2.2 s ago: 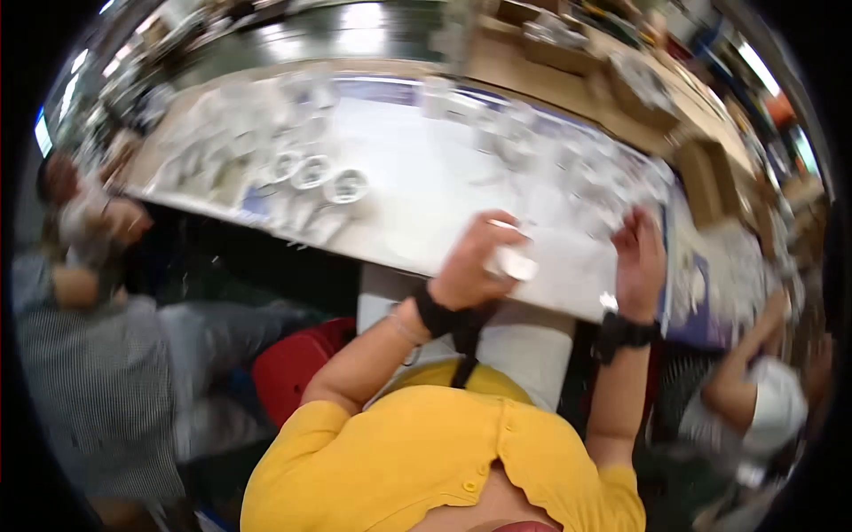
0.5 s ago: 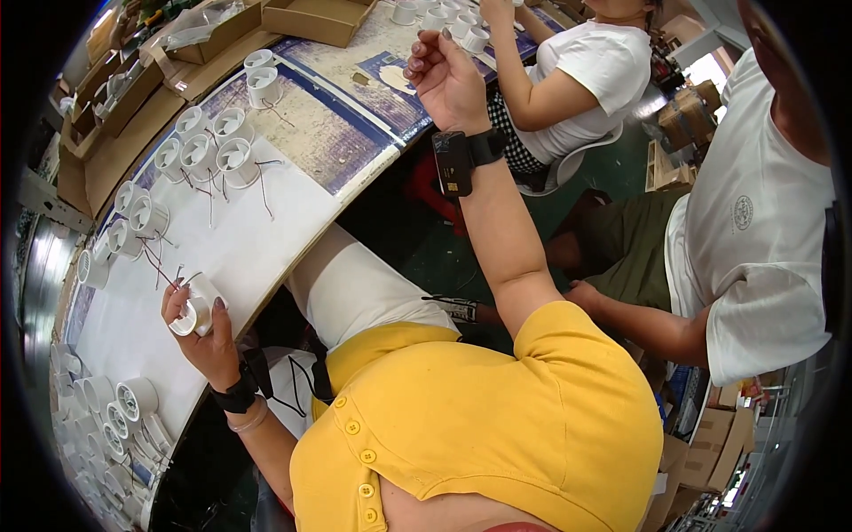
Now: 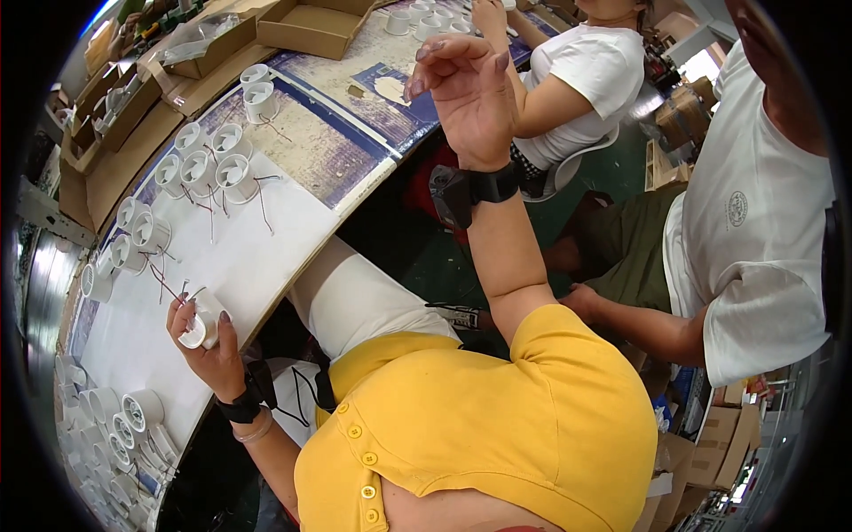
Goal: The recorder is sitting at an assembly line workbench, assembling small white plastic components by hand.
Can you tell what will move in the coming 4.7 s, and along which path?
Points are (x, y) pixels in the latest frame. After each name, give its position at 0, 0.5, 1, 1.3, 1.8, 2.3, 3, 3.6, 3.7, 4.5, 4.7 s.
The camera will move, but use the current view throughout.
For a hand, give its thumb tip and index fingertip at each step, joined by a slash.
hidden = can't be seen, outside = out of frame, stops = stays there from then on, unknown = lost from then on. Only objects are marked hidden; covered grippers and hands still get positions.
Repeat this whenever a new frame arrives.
white fan housing with wires: (201, 319) (201, 318) (199, 324) (230, 316) (238, 313) (239, 313) (235, 306) (245, 308) (242, 307) (234, 291) (236, 288)
left hand: (216, 317)/(190, 302) (216, 316)/(190, 301) (217, 320)/(185, 307) (251, 308)/(215, 298) (270, 306)/(216, 292) (270, 305)/(212, 290) (266, 301)/(210, 289) (270, 298)/(212, 282) (269, 299)/(212, 283) (261, 288)/(193, 265) (266, 285)/(196, 268)
right hand: (505, 55)/(437, 50) (513, 80)/(426, 70) (362, 79)/(300, 112) (238, 200)/(230, 224) (222, 282)/(216, 280) (220, 287)/(215, 281) (233, 289)/(215, 284) (219, 282)/(211, 282) (217, 283)/(211, 283) (211, 236)/(199, 274) (213, 257)/(209, 280)

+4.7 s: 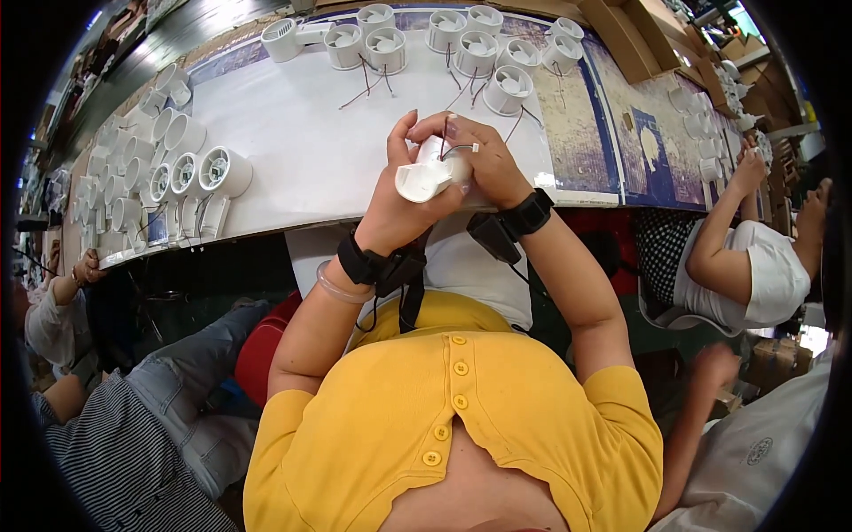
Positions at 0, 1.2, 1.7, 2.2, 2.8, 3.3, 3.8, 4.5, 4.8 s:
left hand: (461, 190)/(408, 116) (463, 190)/(410, 121) (449, 175)/(416, 124) (447, 181)/(411, 129) stops
right hand: (445, 127)/(417, 138) (440, 131)/(426, 144) (459, 144)/(435, 128) (452, 152)/(428, 137) (452, 152)/(427, 134) unknown

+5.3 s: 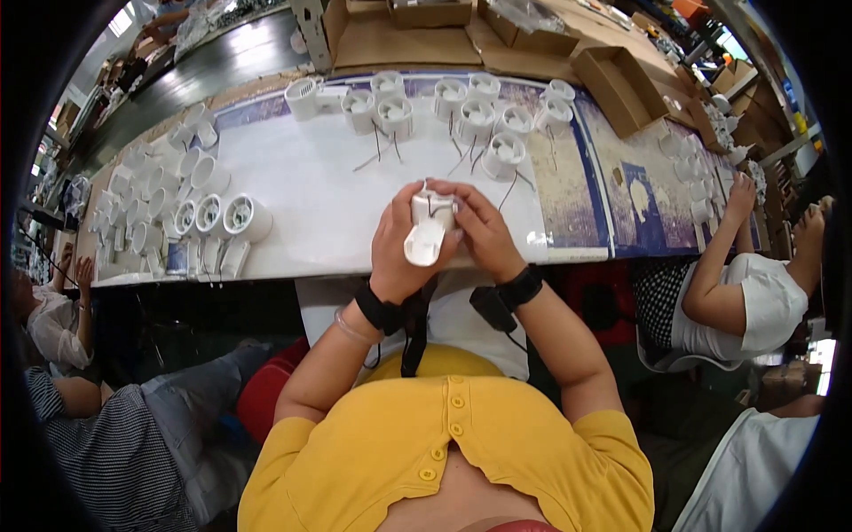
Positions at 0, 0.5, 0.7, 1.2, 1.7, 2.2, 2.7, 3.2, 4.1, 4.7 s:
white fan housing with wires: (430, 223) (439, 229) (438, 226) (440, 231) (440, 227) (426, 222) (412, 195) (402, 191) (392, 205) (425, 218)
left hand: (454, 240)/(419, 187) (459, 242)/(432, 190) (458, 243)/(434, 190) (454, 244)/(436, 191) (455, 243)/(434, 192) (450, 240)/(421, 194) (434, 208)/(409, 179) (396, 186)/(402, 169) (416, 227)/(383, 172) (393, 211)/(412, 189)
right hand: (455, 206)/(436, 193) (457, 202)/(440, 193) (454, 208)/(444, 192) (444, 203)/(440, 192) (453, 186)/(441, 192) (448, 174)/(433, 170) (427, 179)/(411, 171) (446, 165)/(418, 160) (450, 203)/(434, 186) (438, 201)/(423, 180)

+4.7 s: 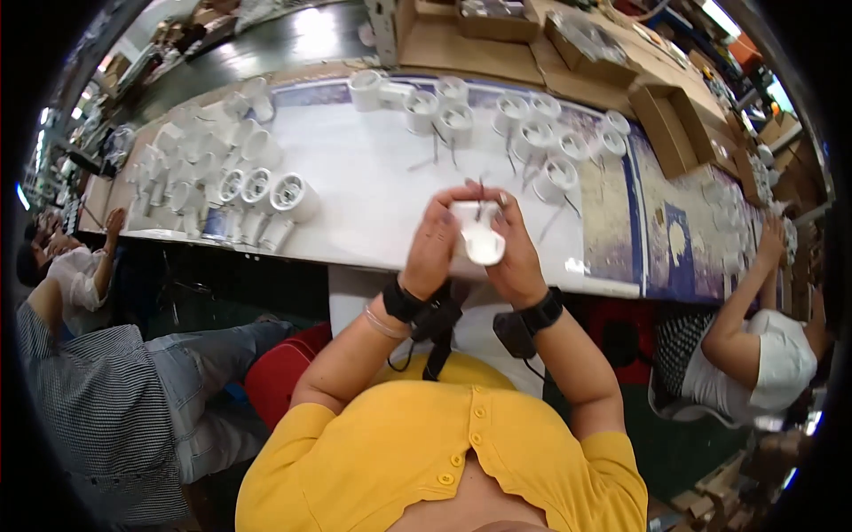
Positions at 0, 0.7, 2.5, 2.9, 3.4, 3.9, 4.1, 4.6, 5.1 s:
white fan housing with wires: (478, 230) (497, 238) (490, 238) (490, 238) (482, 238) (483, 238) (490, 238) (492, 244) (494, 245)
left hand: (450, 218)/(470, 199) (478, 217)/(487, 209) (469, 213)/(482, 207) (468, 212)/(482, 207) (468, 214)/(481, 209) (468, 214)/(482, 210) (468, 214)/(482, 211) (472, 214)/(485, 212) (476, 216)/(488, 216)
right hand: (494, 216)/(482, 193) (515, 213)/(503, 203) (514, 233)/(506, 208) (512, 233)/(504, 207) unknown

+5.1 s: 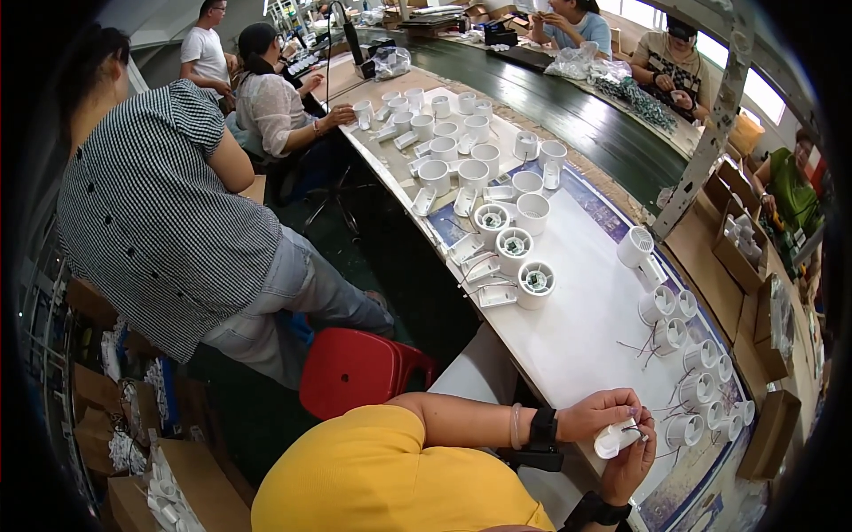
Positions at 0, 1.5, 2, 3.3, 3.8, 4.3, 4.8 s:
white fan housing with wires: (618, 436) (619, 436) (635, 426) (622, 378) (583, 378) (557, 319) (551, 312)
left hand: (631, 410)/(636, 416) (629, 405)/(642, 409) (634, 390)/(661, 392) (594, 402)/(615, 351) (556, 380)/(587, 345) (497, 327)/(506, 304) (499, 290)/(490, 246)
right hand: (641, 440)/(638, 428) (651, 430)/(643, 413) (678, 422)/(657, 400) (657, 377)/(642, 354) (597, 376)/(600, 347) (554, 338)/(579, 307) (547, 327)/(574, 292)

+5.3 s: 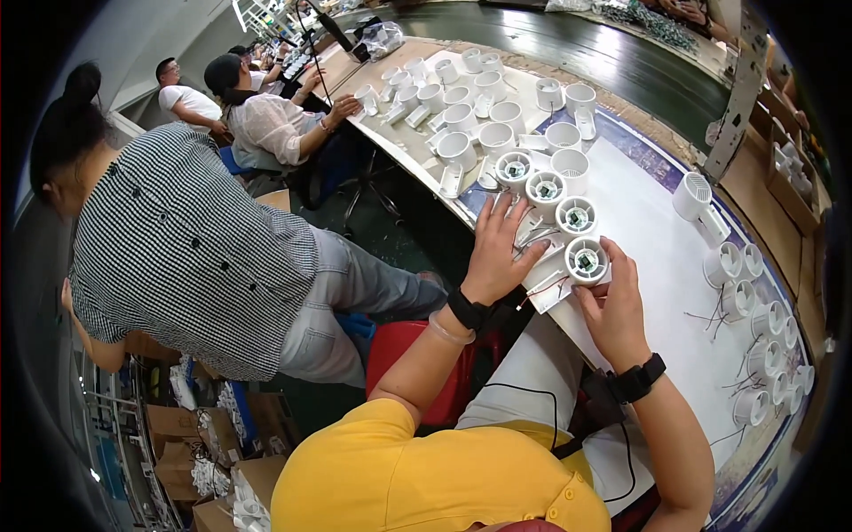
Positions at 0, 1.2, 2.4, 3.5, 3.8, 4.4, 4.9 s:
empty white fan housing: (570, 170) (570, 170) (569, 169) (659, 229) (685, 289) (705, 379) (705, 379)
empty white fan housing: (560, 140) (560, 140) (558, 139) (666, 192) (696, 247) (702, 335) (702, 335)
left hand: (543, 247)/(523, 201) (564, 304)/(541, 223) (552, 295)/(539, 240) (545, 284)/(539, 238) (536, 290)/(538, 248) outside outside
right hand: (583, 289)/(604, 240) (612, 247)/(617, 215) (575, 161)/(568, 146) (680, 216)/(671, 202) (701, 271)/(695, 258) (727, 326)/(721, 314) (713, 229)/(723, 207)

